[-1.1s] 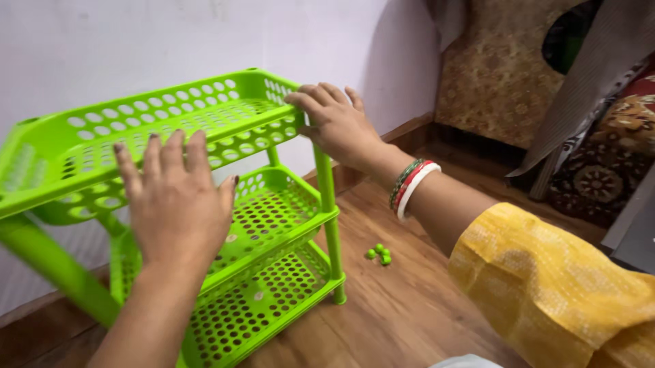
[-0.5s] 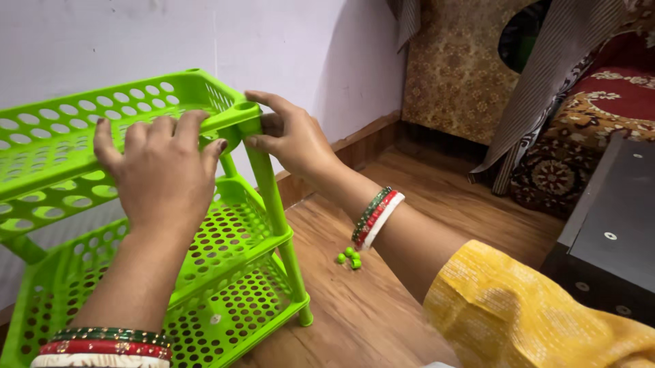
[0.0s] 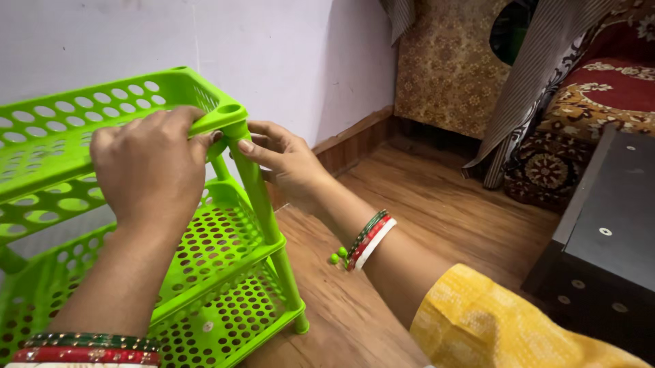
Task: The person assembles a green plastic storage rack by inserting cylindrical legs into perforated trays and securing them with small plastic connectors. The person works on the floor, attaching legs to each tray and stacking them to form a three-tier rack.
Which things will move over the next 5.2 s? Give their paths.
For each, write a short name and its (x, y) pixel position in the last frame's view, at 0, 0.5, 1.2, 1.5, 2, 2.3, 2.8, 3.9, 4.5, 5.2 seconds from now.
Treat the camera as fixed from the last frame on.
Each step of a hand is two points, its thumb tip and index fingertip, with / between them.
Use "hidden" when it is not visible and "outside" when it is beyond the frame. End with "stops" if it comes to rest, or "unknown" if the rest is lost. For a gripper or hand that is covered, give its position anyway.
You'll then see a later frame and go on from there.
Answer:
green plastic three-tier rack: (154, 225) (159, 220) (167, 228) (160, 223) (116, 246) (59, 279) (9, 299) (5, 303) (65, 299) (67, 286)
left hand: (207, 135)/(192, 120) (218, 130)/(191, 119) (238, 132)/(184, 117) (223, 164)/(174, 132) (92, 232)/outside (73, 266)/(31, 266) outside outside outside outside
right hand: (243, 144)/(239, 126) (238, 144)/(233, 127) (232, 152)/(233, 135) (208, 173)/(223, 151) (98, 257)/(131, 213) (81, 269)/(71, 210) outside outside outside outside

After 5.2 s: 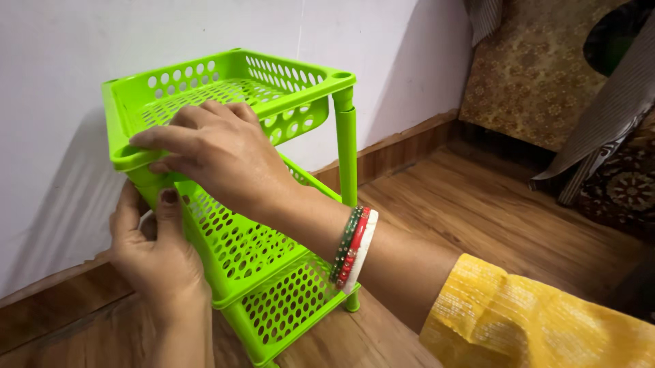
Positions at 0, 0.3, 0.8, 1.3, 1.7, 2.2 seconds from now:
left hand: (172, 192)/(142, 171) (167, 190)/(139, 168) (147, 193)/(159, 175) (183, 195)/(155, 174) (195, 206)/(162, 184) (199, 206)/(163, 187)
right hand: (159, 167)/(137, 139) (156, 163)/(132, 136) (155, 181)/(141, 147) (148, 179)/(131, 151) (166, 168)/(133, 150) (170, 170)/(146, 152)

